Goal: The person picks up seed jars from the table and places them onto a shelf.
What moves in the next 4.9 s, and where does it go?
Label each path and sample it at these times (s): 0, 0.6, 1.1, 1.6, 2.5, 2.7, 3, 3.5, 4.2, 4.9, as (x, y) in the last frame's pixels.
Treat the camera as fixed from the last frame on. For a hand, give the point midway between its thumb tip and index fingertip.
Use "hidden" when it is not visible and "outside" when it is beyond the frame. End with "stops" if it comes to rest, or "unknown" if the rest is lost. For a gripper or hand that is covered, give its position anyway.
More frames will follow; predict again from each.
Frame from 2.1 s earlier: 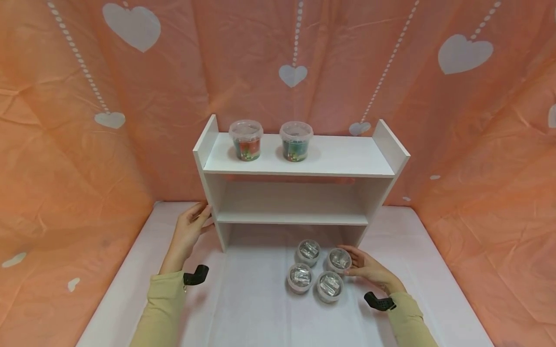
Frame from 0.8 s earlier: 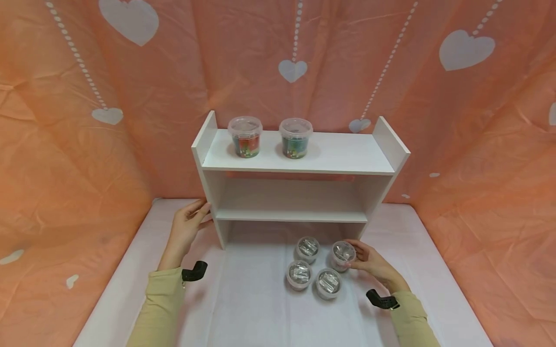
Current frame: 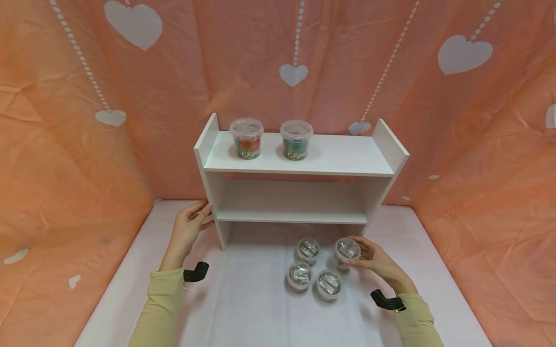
clear seed jar with red label: (347, 253) (348, 251) (346, 250) (345, 249) (347, 243) (347, 241) (347, 235) (347, 223) (344, 209) (340, 186)
right hand: (346, 251) (347, 248) (345, 248) (346, 248) (348, 239) (348, 237) (348, 230) (347, 216) (345, 200) (341, 177)

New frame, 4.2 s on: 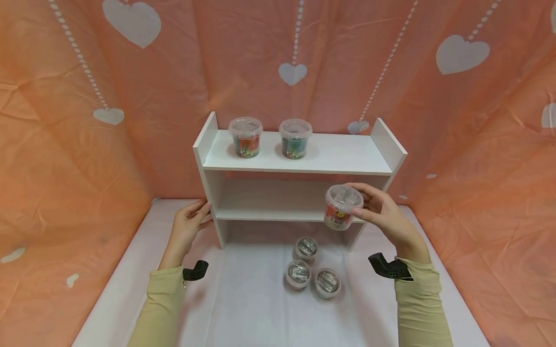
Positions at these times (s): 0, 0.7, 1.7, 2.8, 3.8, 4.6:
clear seed jar with red label: (342, 207) (339, 185) (341, 148) (342, 143) stops
right hand: (344, 198) (340, 176) (343, 139) (345, 133) (347, 130) (364, 134)

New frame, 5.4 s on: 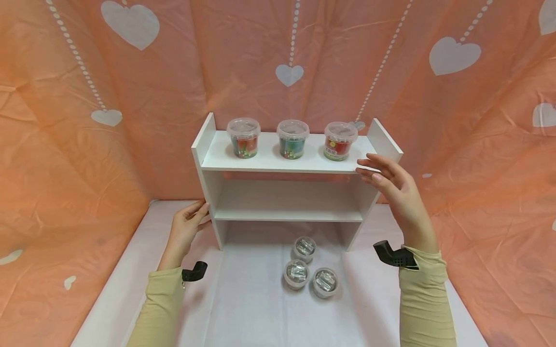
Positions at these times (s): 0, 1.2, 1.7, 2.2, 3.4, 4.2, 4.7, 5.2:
clear seed jar with light blue label: (324, 282) (324, 282) (324, 282) (324, 282) (325, 282) (330, 280) (333, 267) (329, 253)
right hand: (367, 166) (340, 227) (336, 239) (331, 256) (322, 279) (327, 277) (330, 264) (327, 251)

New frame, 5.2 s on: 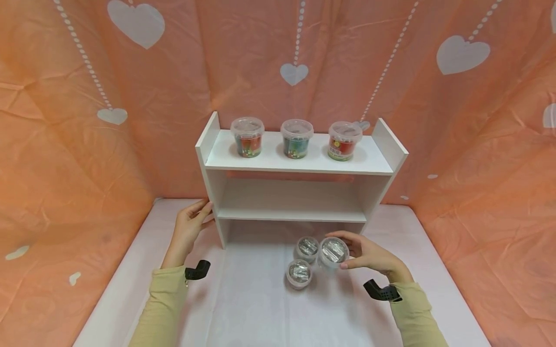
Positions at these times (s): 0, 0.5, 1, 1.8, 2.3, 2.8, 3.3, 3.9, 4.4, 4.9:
clear seed jar with light blue label: (333, 254) (322, 238) (309, 215) (285, 208) (277, 201) (265, 200) (259, 199) (254, 197) stops
right hand: (330, 252) (318, 235) (305, 213) (282, 204) (273, 198) (263, 195) (255, 193) (250, 193) stops

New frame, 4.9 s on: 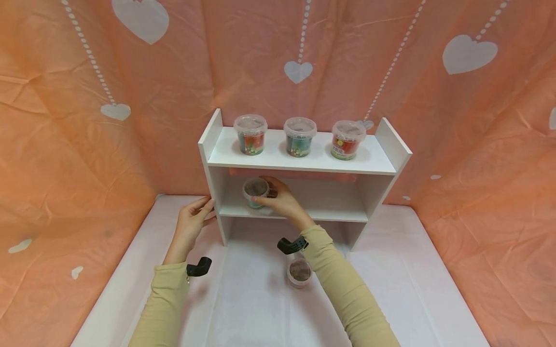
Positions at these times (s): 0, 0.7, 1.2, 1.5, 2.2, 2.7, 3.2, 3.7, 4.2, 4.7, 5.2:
right hand: (252, 187) (254, 187) (255, 186) (265, 186) (291, 188) (308, 193) (320, 203) (328, 221) (332, 235) (331, 241) (325, 247)

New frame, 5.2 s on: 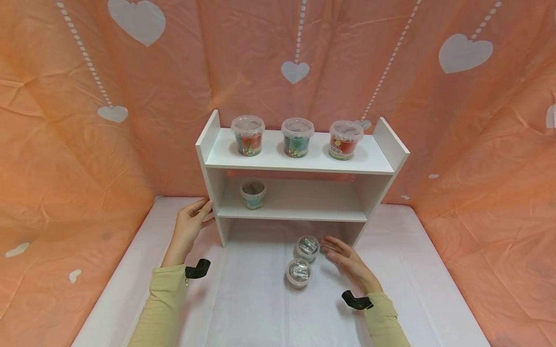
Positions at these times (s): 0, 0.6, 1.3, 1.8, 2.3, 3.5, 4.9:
clear seed jar with foil packet: (308, 249) (308, 249) (307, 248) (307, 249) (308, 248) (313, 248) (323, 243)
right hand: (324, 247) (318, 243) (310, 244) (307, 246) (306, 247) (312, 245) (322, 241)

